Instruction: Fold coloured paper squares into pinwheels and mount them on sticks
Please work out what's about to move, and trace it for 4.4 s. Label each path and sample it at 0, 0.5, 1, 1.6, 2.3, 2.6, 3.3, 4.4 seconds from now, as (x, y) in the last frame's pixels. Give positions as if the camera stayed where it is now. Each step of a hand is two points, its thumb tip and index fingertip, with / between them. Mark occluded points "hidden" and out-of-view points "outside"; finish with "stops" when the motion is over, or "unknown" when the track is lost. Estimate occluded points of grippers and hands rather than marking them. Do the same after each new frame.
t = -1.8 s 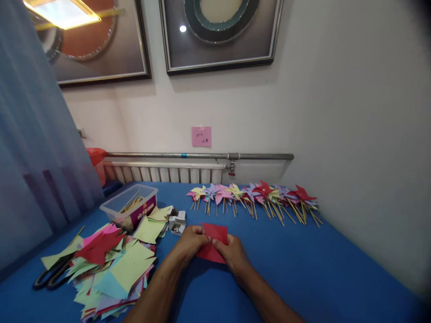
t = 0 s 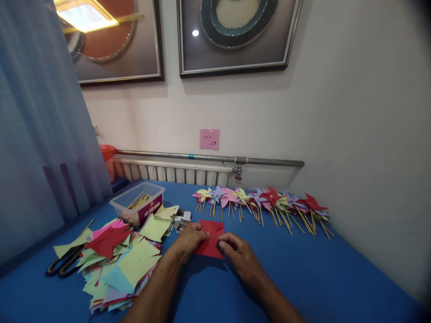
red paper pinwheel square: (211, 239) (217, 242) (211, 237) (216, 242) stops
right hand: (219, 241)/(216, 247) (216, 241)/(213, 235) (222, 239)/(217, 242) (218, 239)/(217, 242) (221, 240)/(222, 241) (221, 241)/(222, 241) (220, 243)/(220, 241) (220, 235)/(222, 231)

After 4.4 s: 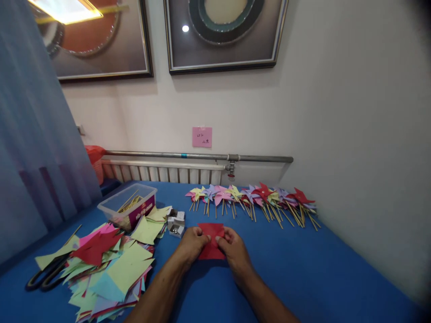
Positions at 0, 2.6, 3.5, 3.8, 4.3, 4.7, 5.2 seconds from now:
red paper pinwheel square: (212, 241) (213, 243) (215, 242) (214, 245) (212, 241) (205, 233) (210, 233)
left hand: (214, 237)/(205, 239) (215, 236)/(205, 240) (217, 233)/(207, 239) (216, 237)/(212, 238) (213, 234)/(211, 236) (207, 227)/(206, 229) (212, 232)/(213, 232)
right hand: (213, 234)/(216, 229) (211, 236)/(216, 232) (213, 236)/(212, 233) (211, 238)/(210, 234) (213, 236)/(214, 226) (208, 246)/(207, 237) (212, 237)/(215, 246)

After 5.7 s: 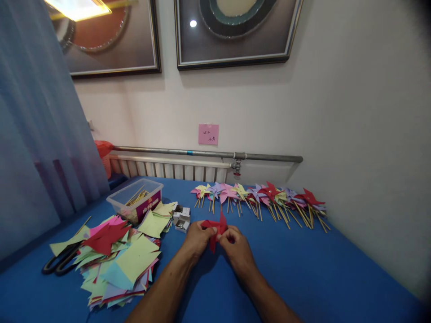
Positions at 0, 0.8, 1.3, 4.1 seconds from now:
red paper pinwheel square: (218, 231) (218, 233) (219, 239) (221, 233)
left hand: (219, 229)/(217, 230) (221, 230)/(218, 233) (221, 237)/(220, 239) (222, 237)/(221, 255)
right hand: (219, 234)/(223, 244) (222, 227)/(222, 223) unknown

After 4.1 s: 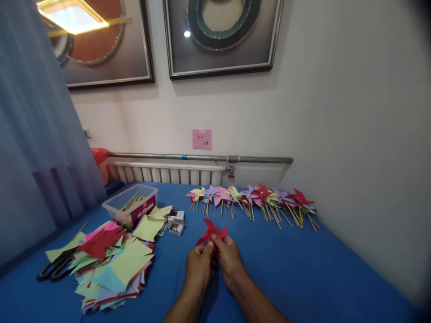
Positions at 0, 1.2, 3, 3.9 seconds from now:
red paper pinwheel square: (212, 234) (217, 232) stops
right hand: (211, 232)/(214, 238) (216, 230)/(218, 234) (217, 228)/(220, 231) (217, 227)/(220, 230)

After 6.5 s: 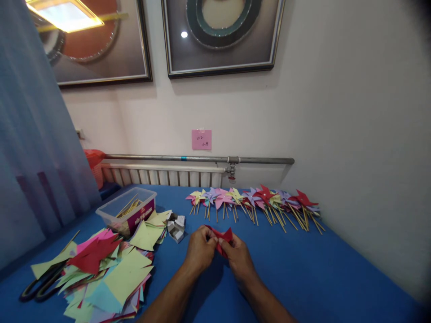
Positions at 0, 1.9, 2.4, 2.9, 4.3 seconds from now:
left hand: (213, 239)/(214, 242) (216, 239)/(209, 241) (217, 242)/(211, 241) (218, 237)/(211, 239) (146, 190)/(148, 192)

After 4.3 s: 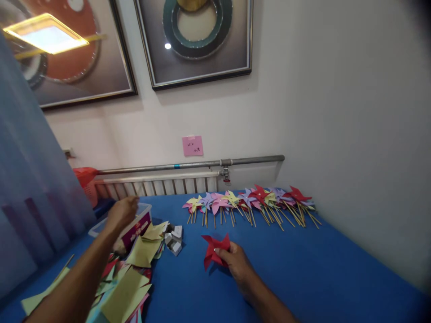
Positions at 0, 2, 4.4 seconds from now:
red paper pinwheel square: (215, 250) (221, 246) (226, 244)
left hand: (139, 205)/(142, 206) (202, 253)/(205, 261) (206, 254)/(210, 261)
right hand: (213, 248)/(214, 248) (218, 243)/(221, 241) (222, 242)/(225, 240)

